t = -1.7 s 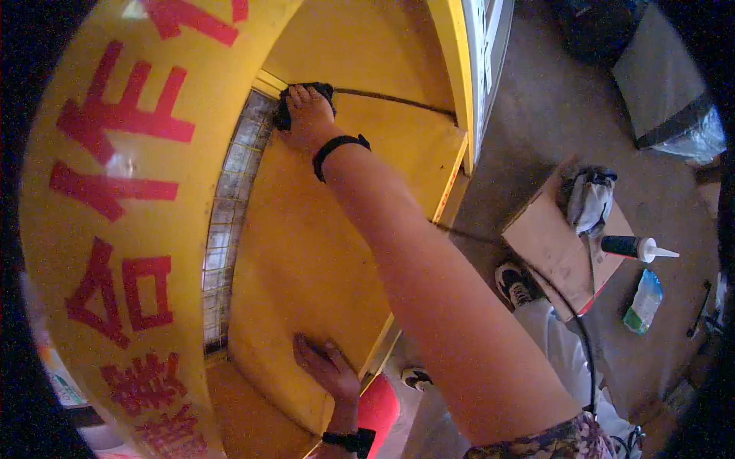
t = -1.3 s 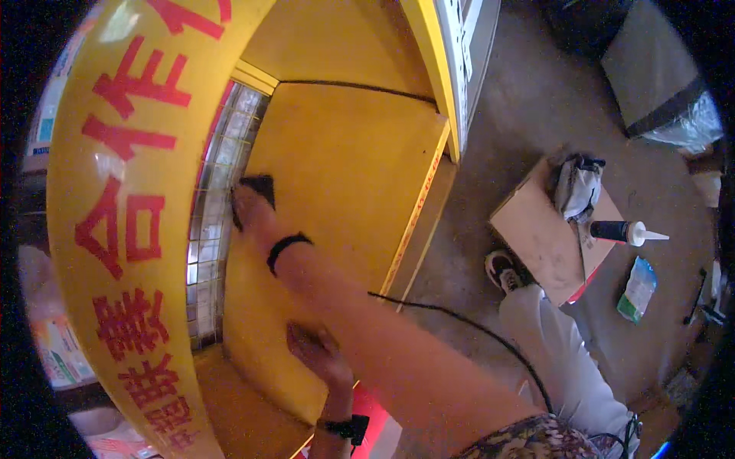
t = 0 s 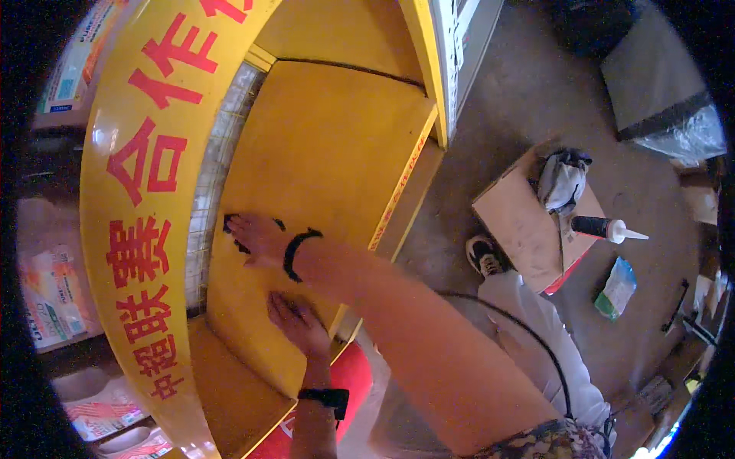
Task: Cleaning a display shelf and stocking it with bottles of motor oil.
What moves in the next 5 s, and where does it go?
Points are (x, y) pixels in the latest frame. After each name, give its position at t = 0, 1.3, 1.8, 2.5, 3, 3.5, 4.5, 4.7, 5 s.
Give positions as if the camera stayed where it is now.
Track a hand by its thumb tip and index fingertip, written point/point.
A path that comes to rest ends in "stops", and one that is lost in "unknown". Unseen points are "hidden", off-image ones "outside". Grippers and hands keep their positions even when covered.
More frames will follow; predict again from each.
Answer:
small black rag: (243, 229) (373, 116) (356, 160) (334, 223) (294, 232) (246, 332) (214, 297) (222, 227) (212, 208)
left hand: (300, 305)/(275, 297) (295, 302)/(271, 295) (298, 303)/(271, 298) (281, 316)/(257, 314) (270, 368)/(256, 370) (278, 367)/(258, 372) (283, 367)/(264, 369) (280, 371)/(262, 376) (280, 370)/(262, 377)
right hand: (235, 251)/(231, 222) (347, 147)/(364, 89) (276, 109)/(288, 73) (331, 267)/(338, 211) (299, 243)/(294, 207) (272, 352)/(267, 327) (219, 318)/(209, 293) (209, 250)/(208, 225) (200, 234)/(205, 194)

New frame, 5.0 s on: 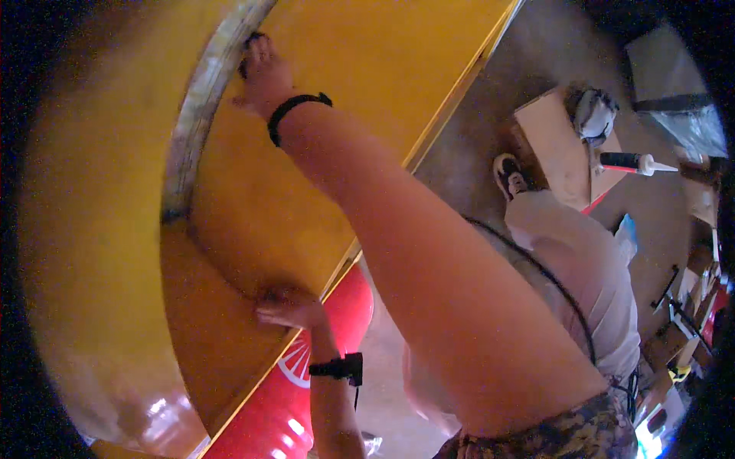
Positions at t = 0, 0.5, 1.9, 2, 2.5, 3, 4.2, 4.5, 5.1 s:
small black rag: (250, 54) (219, 224) (297, 225) (280, 270) (283, 288) (285, 304) (462, 46) (492, 23) (416, 113)
left hand: (288, 281)/(264, 290) (285, 288)/(262, 304) (248, 374)/(246, 374) (248, 374)/(244, 372) (260, 370)/(248, 373) (255, 364)/(244, 363) (252, 359)/(253, 355) (253, 365)/(251, 360) (254, 367)/(253, 363)
right hand: (227, 82)/(245, 40) (221, 234)/(216, 220) (312, 245)/(296, 209) (305, 282)/(280, 258) (283, 200)/(281, 186) (286, 294)/(271, 280) (473, 58)/(458, 38) (489, 33)/(489, 22) (396, 158)/(404, 143)

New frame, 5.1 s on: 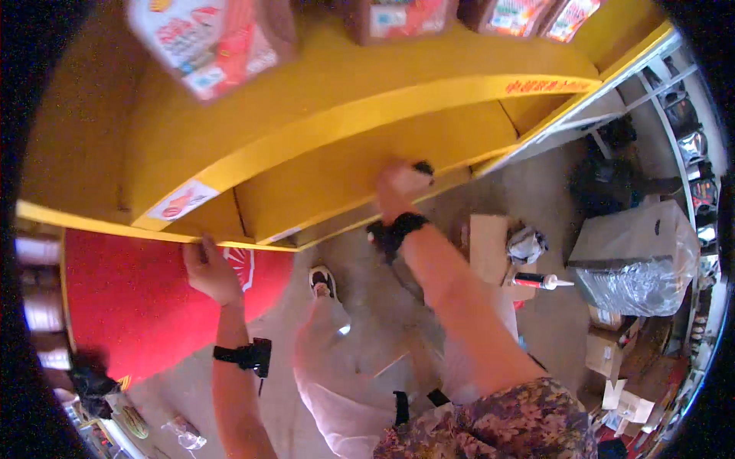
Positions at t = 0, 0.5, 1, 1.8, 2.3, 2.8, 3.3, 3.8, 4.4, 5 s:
small black rag: (421, 171) (278, 221) (325, 284) (267, 433) hidden (92, 389) hidden outside (72, 341) (71, 389)
brown cloth: hidden hidden hidden hidden hidden (68, 377) hidden outside (390, 416) (423, 437)
left hand: (205, 237)/(203, 236) (222, 228)/(217, 229) (247, 265)/(244, 254) (248, 433)/(244, 419) unknown
right hand: (392, 188)/(401, 183) (265, 240)/(271, 234) (351, 296)/(322, 278) (464, 391)/(448, 377) (507, 371)/(494, 361) (495, 378)/(483, 366) outside/(293, 456) outside (402, 431)/(391, 413) (480, 424)/(434, 405)

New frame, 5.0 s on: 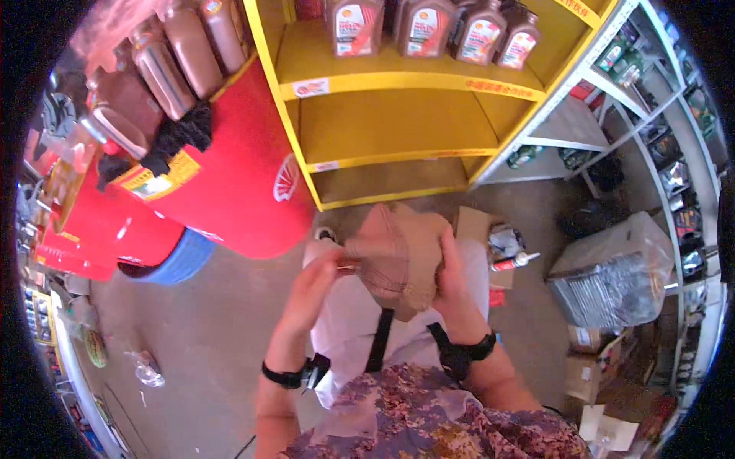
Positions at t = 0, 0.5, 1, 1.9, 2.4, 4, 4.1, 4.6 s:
brown cloth: (402, 256) (410, 268) (413, 261) (431, 128) (433, 118) (460, 104) (467, 113) (469, 139)
left hand: (325, 260)/(343, 255) (393, 260)/(392, 246) (405, 239)/(404, 236) (363, 162)/(362, 159) (371, 135)/(364, 123) stops
right hand: (443, 228)/(412, 224) (440, 264)/(428, 259) (444, 252)/(426, 249) (424, 140)/(428, 141) (422, 117)/(442, 108) (455, 89)/(465, 88) (466, 96)/(473, 97) (459, 140)/(484, 134)

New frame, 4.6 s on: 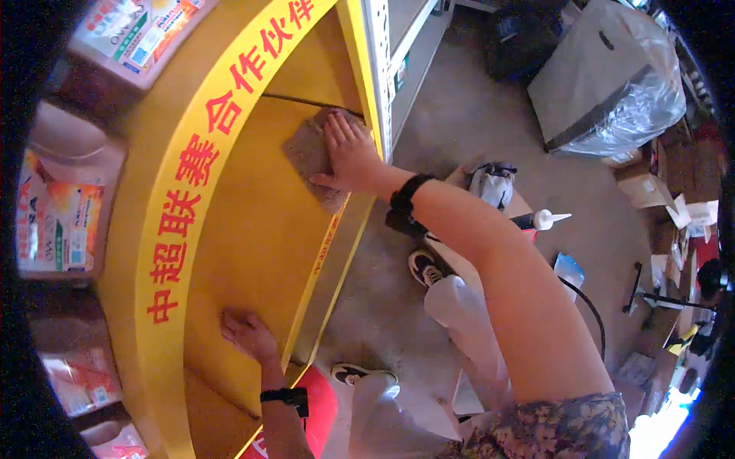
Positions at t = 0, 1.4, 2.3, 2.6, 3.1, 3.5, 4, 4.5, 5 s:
brown cloth: (324, 155) (328, 153) (259, 225) (261, 161) (236, 284) (244, 145) (198, 216) (216, 195) (208, 268)
right hand: (316, 180)/(332, 124) (322, 160)/(353, 114) (266, 241)/(266, 187) (250, 171)/(261, 129) (231, 290)/(225, 258) (237, 141)/(245, 114) (189, 221)/(189, 197) (206, 196)/(209, 178) (209, 261)/(206, 246)

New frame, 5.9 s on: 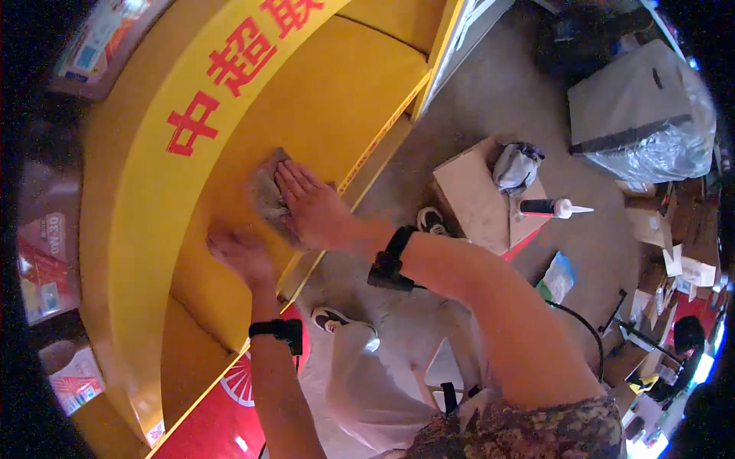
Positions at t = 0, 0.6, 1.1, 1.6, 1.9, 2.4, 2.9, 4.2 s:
brown cloth: (279, 195) (327, 130) (330, 129) (345, 159) (328, 175) (348, 137) (295, 187) (229, 211)
left hand: (241, 229)/(212, 232) (236, 240)/(214, 233) (239, 233)/(218, 231) (242, 230)/(218, 228) (232, 237)/(209, 234) (242, 232)/(221, 229) (223, 316)/(202, 311) (222, 313)/(208, 318)
right hand: (287, 211)/(282, 174) (332, 147)/(324, 108) (345, 125)/(340, 97) (343, 162)/(377, 145) (339, 168)/(360, 158) (348, 143)/(387, 125) (286, 196)/(297, 152) (226, 209)/(228, 180)

